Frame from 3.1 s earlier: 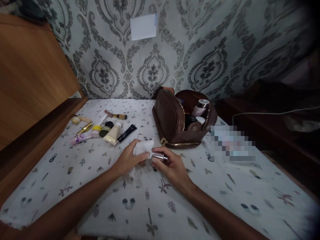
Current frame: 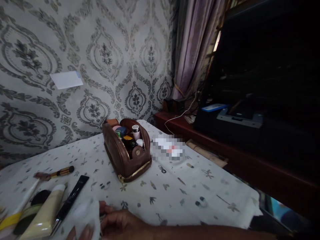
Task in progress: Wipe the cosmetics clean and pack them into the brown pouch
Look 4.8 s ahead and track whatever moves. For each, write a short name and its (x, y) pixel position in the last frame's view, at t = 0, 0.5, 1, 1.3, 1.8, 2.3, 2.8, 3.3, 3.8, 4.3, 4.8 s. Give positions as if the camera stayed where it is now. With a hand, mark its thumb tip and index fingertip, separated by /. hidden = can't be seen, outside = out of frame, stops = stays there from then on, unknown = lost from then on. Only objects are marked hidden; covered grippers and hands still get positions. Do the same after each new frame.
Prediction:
white bottle with silver cap: hidden hidden (104, 236) (112, 198) (102, 219) (110, 216) (117, 222) (145, 107) (115, 113) (109, 124) (109, 128)
white wipe: hidden hidden hidden (80, 224) (70, 222) (95, 193) (102, 133) (102, 127) stops
right hand: outside/(98, 236) outside/(99, 204) (99, 232)/(108, 207) (111, 191)/(115, 183) (95, 235)/(105, 220) (105, 226)/(101, 203) (113, 231)/(107, 222) (154, 102)/(155, 99) (116, 110)/(116, 106) (111, 122)/(110, 119) (113, 128)/(109, 128)

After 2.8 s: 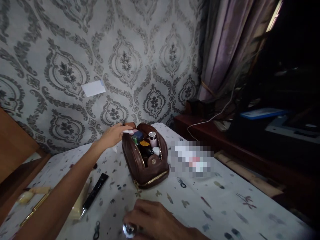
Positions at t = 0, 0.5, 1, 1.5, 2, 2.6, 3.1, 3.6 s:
white bottle with silver cap: (130, 231) (162, 120) (132, 121) (127, 129) (127, 133) (129, 131) (128, 131) hidden
white wipe: (120, 139) (120, 133) (120, 133) (119, 133) (120, 134) (122, 134) (119, 137) (109, 159)
left hand: (121, 133)/(131, 128) (121, 133)/(126, 131) (121, 133)/(125, 131) (120, 134)/(124, 132) (121, 134)/(125, 131) (121, 135)/(126, 130) (118, 138)/(121, 131) (108, 162)/(112, 157)
right hand: (126, 239)/(121, 227) (171, 115)/(173, 110) (133, 117)/(133, 113) (128, 127)/(127, 124) (130, 132)/(127, 132) (131, 132)/(128, 130) (133, 129)/(127, 129) (131, 123)/(127, 124)

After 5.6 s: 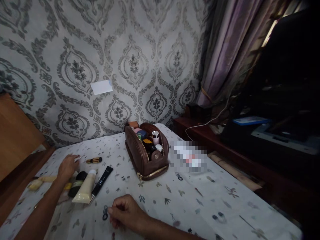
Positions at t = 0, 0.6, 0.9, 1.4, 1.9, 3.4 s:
white wipe: hidden (96, 183) (113, 196) (123, 192) (106, 222) (111, 214)
pink lip gloss tube: hidden (108, 172) (121, 185) (117, 199) (112, 215) (118, 208)
right hand: (107, 208)/(112, 221) (116, 187)/(110, 179) (123, 186)/(119, 182) (120, 195)/(116, 195) (111, 216)/(107, 214) (116, 210)/(116, 218)

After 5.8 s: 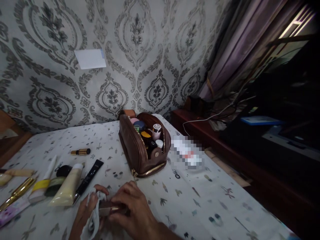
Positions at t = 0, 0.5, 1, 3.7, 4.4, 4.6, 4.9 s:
white wipe: (94, 215) (99, 215) (105, 216) (96, 219) (90, 200) (85, 203) (31, 183)
pink lip gloss tube: (110, 209) (109, 202) (118, 195) (152, 134) stops
right hand: (102, 222)/(107, 208) (106, 216)/(109, 200) (114, 209)/(115, 185) (103, 226)/(91, 218) (95, 210)/(91, 207) (92, 212)/(87, 207) (93, 217)/(89, 217)

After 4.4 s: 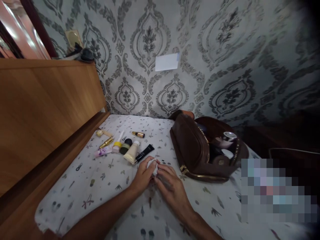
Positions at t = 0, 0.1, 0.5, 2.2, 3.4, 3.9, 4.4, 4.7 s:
white wipe: (153, 167) (151, 167) (124, 139) (108, 144) (121, 148) (144, 171) (175, 187) (190, 193)
green jar with dark lid: (125, 149) (125, 149) (125, 149) (125, 149) (124, 148) (159, 179) (188, 186) (195, 192)
small round pale yellow container: (99, 133) (99, 133) (99, 133) (113, 145) (119, 157) stops
left hand: (157, 160)/(159, 164) (156, 159)/(157, 165) (125, 137)/(126, 136) (114, 148)/(112, 138) (122, 151)/(124, 144) (149, 174)/(152, 163) (176, 187)/(185, 179) (197, 174)/(197, 188)
right hand: (155, 176)/(152, 172) (155, 176)/(151, 171) (156, 179)/(152, 178) (155, 180)/(150, 181) (157, 185)/(151, 182) (179, 180)/(158, 172) (203, 193)/(185, 179) (203, 189)/(183, 182)

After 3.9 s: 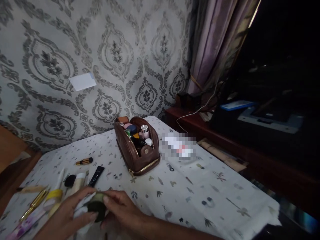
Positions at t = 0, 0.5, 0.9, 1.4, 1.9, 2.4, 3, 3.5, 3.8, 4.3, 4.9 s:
white wipe: (83, 208) (118, 200) (120, 201) (118, 194) (104, 218) (103, 210) (105, 220) (111, 208) (127, 156) (129, 158) (130, 154)
green jar with dark lid: (98, 206) (127, 189) (127, 190) (120, 188) (106, 214) (109, 201) (105, 204) (118, 190) (136, 177) (151, 153) (147, 131)
left hand: (89, 208)/(93, 190) (120, 199)/(126, 184) (124, 177)/(131, 187) (122, 186)/(125, 182) (106, 194)/(116, 199) (106, 205)/(113, 185) (104, 203)/(113, 192) (111, 183)/(117, 176) (126, 154)/(133, 144) (122, 159)/(135, 142) (130, 157)/(134, 141)
right hand: (106, 197)/(94, 200) (128, 192)/(121, 186) (130, 187)/(120, 191) (124, 182)/(121, 182) (111, 202)/(109, 195) (118, 191)/(116, 187) (111, 204)/(110, 198) (123, 194)/(122, 180) (138, 185)/(134, 168) (156, 164)/(150, 147) (149, 136)/(146, 123)

